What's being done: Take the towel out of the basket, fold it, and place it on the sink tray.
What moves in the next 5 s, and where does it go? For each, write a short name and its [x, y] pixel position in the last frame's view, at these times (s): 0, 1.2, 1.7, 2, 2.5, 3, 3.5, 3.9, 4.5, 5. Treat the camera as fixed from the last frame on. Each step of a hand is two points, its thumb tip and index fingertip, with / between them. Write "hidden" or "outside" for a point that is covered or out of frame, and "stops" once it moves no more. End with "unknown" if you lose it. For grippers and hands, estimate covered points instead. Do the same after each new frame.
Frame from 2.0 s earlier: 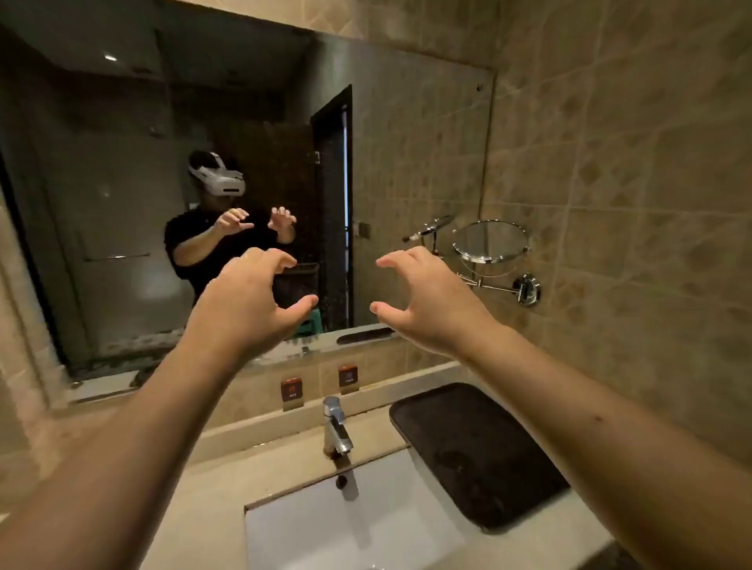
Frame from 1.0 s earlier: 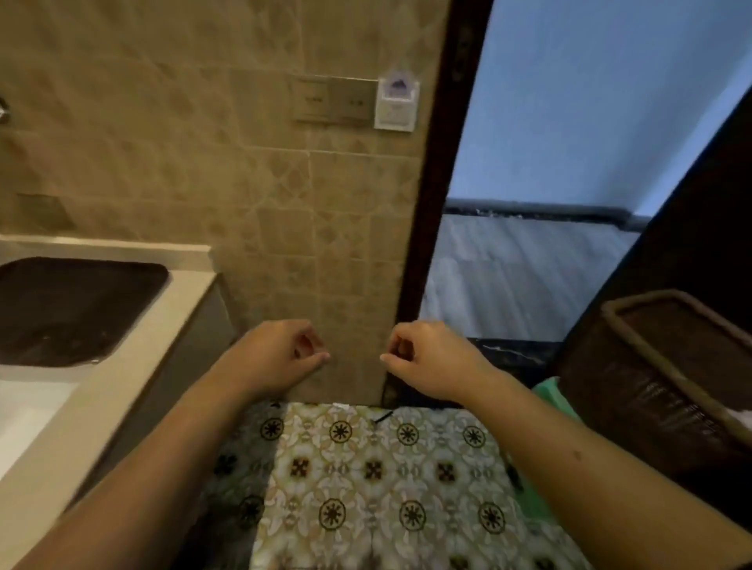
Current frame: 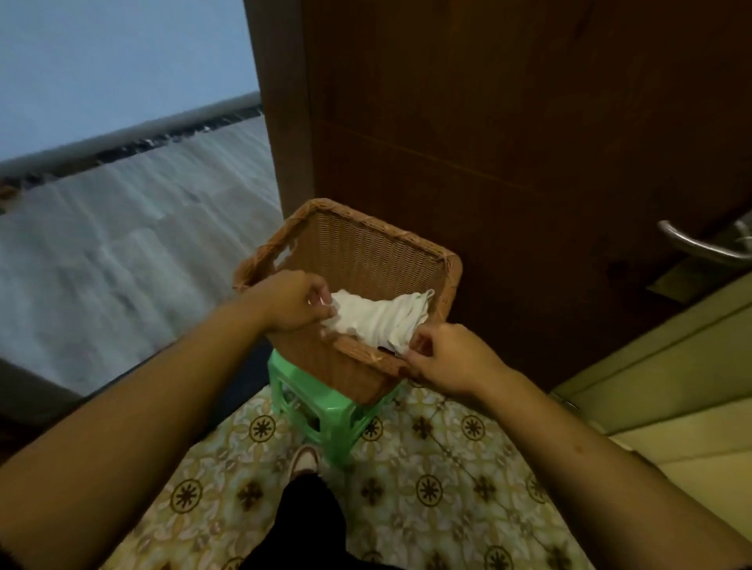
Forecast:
white towel: [378, 319] [376, 330] [378, 333] [373, 311] [382, 256] [383, 191] [222, 275] outside hidden hidden
right hand: [403, 354]/[412, 353] [385, 307]/[405, 299] [387, 318]/[408, 302] [388, 295]/[395, 288] [390, 241]/[396, 225] [425, 174]/[421, 155] [277, 236]/[270, 208] outside unknown

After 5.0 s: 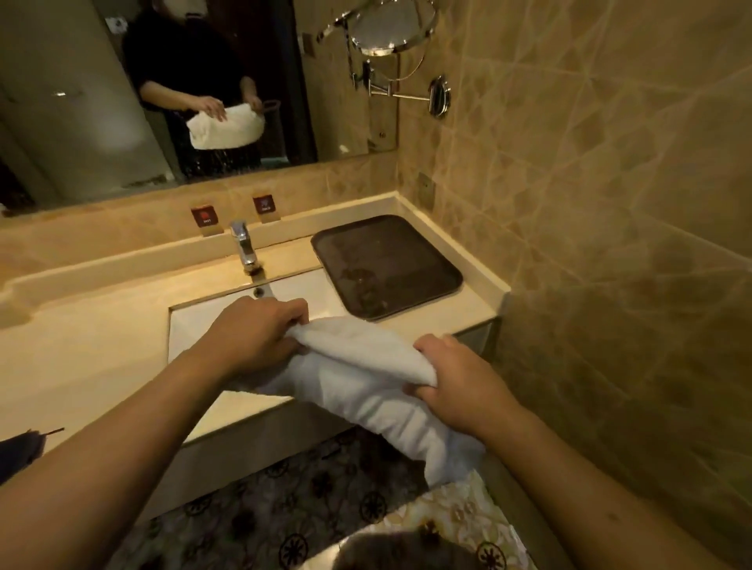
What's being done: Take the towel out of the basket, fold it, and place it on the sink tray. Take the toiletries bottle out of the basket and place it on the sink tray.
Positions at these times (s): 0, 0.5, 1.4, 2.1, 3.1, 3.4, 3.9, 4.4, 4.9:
white towel: [362, 376] [390, 261] [415, 237] [422, 231] [423, 243] stops
left hand: [309, 338]/[303, 328] [361, 224]/[365, 216] [405, 213]/[406, 204] [412, 226]/[398, 208] [355, 285]/[347, 286] [324, 317]/[314, 316] [350, 358]/[347, 352] outside/[513, 561] unknown
right hand: [406, 384]/[414, 356] [411, 280]/[425, 260] [432, 247]/[446, 236] [421, 290]/[414, 252] [399, 282]/[406, 280] [380, 296]/[388, 295] [404, 343]/[417, 346] outside unknown

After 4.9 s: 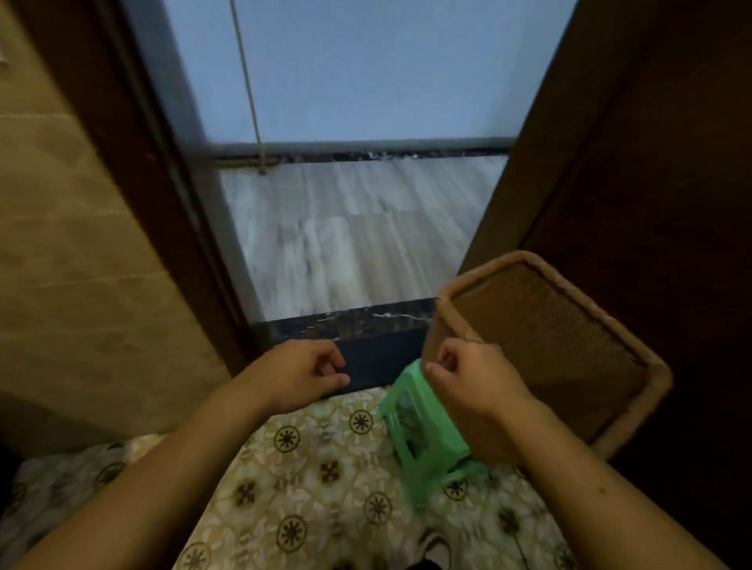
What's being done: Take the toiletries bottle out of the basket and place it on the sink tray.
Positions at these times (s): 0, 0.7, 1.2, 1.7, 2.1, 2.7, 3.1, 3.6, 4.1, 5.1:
white pump bottle: hidden [524, 377] [513, 394] [547, 354] [566, 277] [185, 405] outside hidden outside outside
dark pump bottle with white label: hidden [536, 408] [550, 390] [564, 371] [601, 296] [298, 339] outside outside outside outside
left hand: [350, 382]/[342, 375] [527, 355]/[525, 347] [510, 393]/[512, 390] [545, 353]/[541, 350] [550, 262]/[537, 256] [162, 334]/[140, 341] outside unknown
right hand: [428, 365]/[439, 370] [556, 378]/[556, 375] [534, 413]/[530, 413] [571, 371]/[567, 365] [581, 280]/[583, 275] [271, 300]/[275, 289] outside outside outside outside

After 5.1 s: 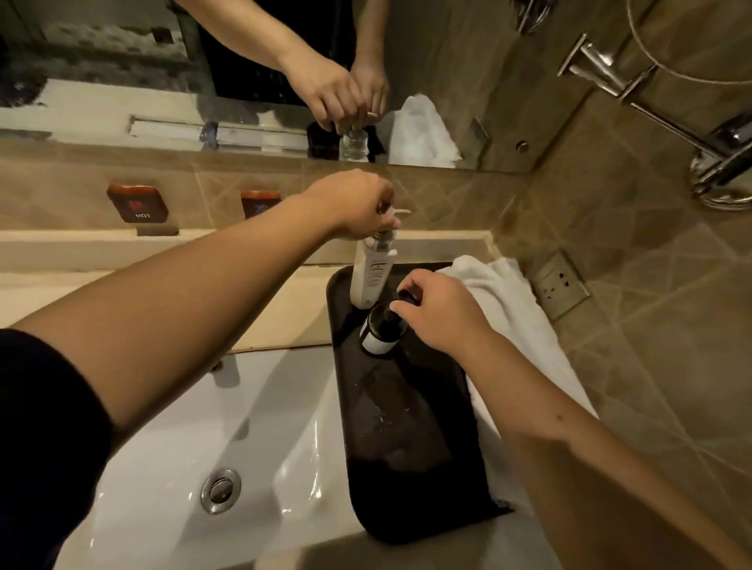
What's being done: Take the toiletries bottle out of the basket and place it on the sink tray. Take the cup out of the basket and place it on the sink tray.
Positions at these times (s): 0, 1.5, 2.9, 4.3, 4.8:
left hand: [399, 219]/[387, 202] [378, 339]/[369, 321] unknown
right hand: [393, 300]/[399, 292] [440, 342]/[452, 321] unknown

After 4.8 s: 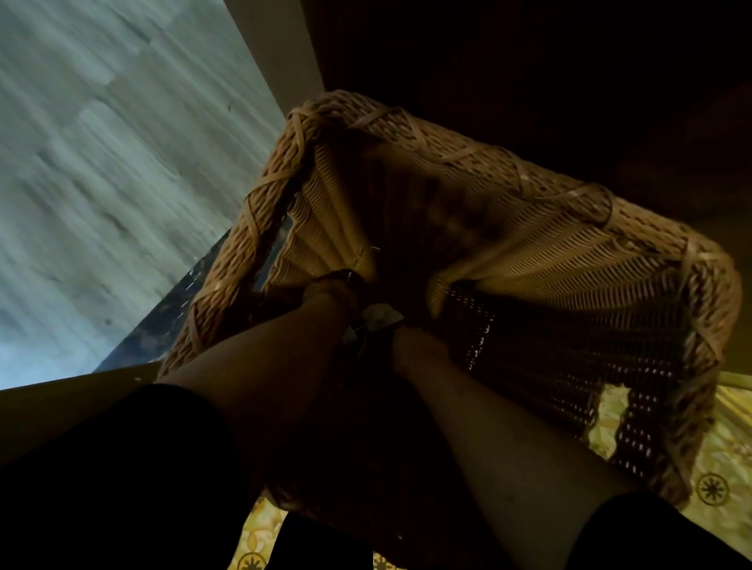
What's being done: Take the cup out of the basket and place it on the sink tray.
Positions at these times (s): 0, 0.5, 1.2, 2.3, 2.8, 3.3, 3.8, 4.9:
empty clear plastic cup: [397, 356] [416, 341] outside hidden hidden hidden outside outside

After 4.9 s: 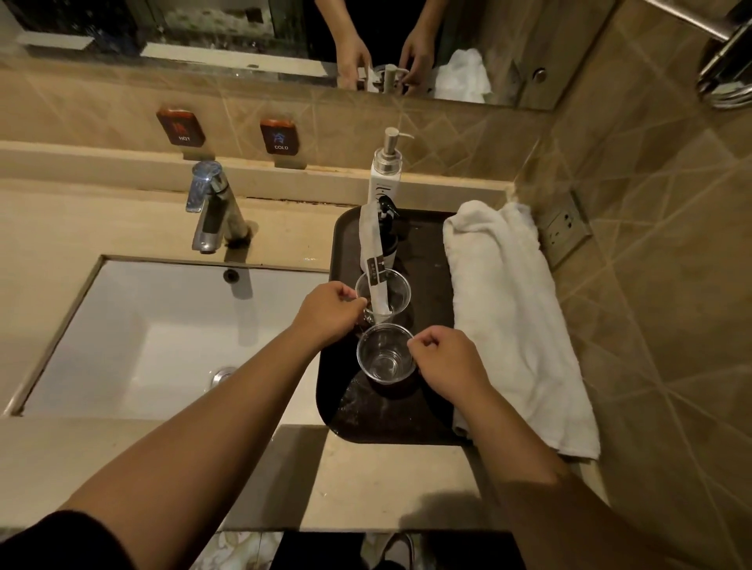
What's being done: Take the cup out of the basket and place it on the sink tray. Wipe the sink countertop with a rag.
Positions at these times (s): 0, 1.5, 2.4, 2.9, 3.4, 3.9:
clear plastic cup with toothbrush packet: [382, 296] [162, 452] hidden hidden hidden hidden
empty clear plastic cup: [387, 354] [189, 523] hidden hidden hidden hidden
left hand: [364, 297]/[359, 303] outside outside outside outside outside
right hand: [412, 340]/[409, 347] outside outside outside outside outside

